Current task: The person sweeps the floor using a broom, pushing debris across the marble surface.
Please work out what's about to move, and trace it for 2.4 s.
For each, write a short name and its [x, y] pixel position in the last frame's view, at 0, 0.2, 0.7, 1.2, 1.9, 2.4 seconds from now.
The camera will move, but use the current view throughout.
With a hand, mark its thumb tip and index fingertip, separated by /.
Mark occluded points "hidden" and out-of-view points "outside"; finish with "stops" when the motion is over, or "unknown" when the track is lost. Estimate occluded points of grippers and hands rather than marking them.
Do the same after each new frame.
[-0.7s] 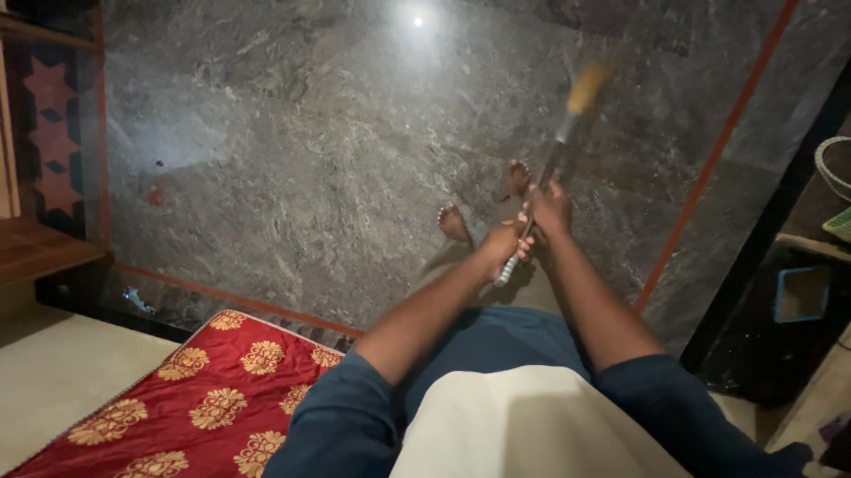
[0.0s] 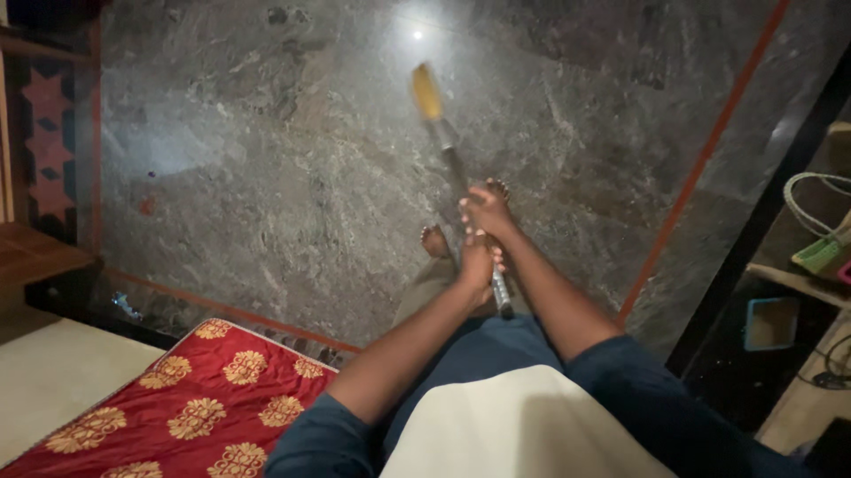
broom with yellow bristles: [455, 166] [546, 150] [514, 134] [485, 49] [479, 28] [465, 35]
left hand: [479, 230]/[488, 236] [517, 220]/[523, 227] [527, 181]/[531, 184] [490, 136]/[510, 139] [483, 122]/[500, 130] [464, 126]/[479, 136]
right hand: [458, 203]/[459, 191] [524, 188]/[537, 176] [515, 155]/[515, 152] [479, 87]/[479, 83] [481, 58]/[481, 64] [467, 64]/[467, 69]

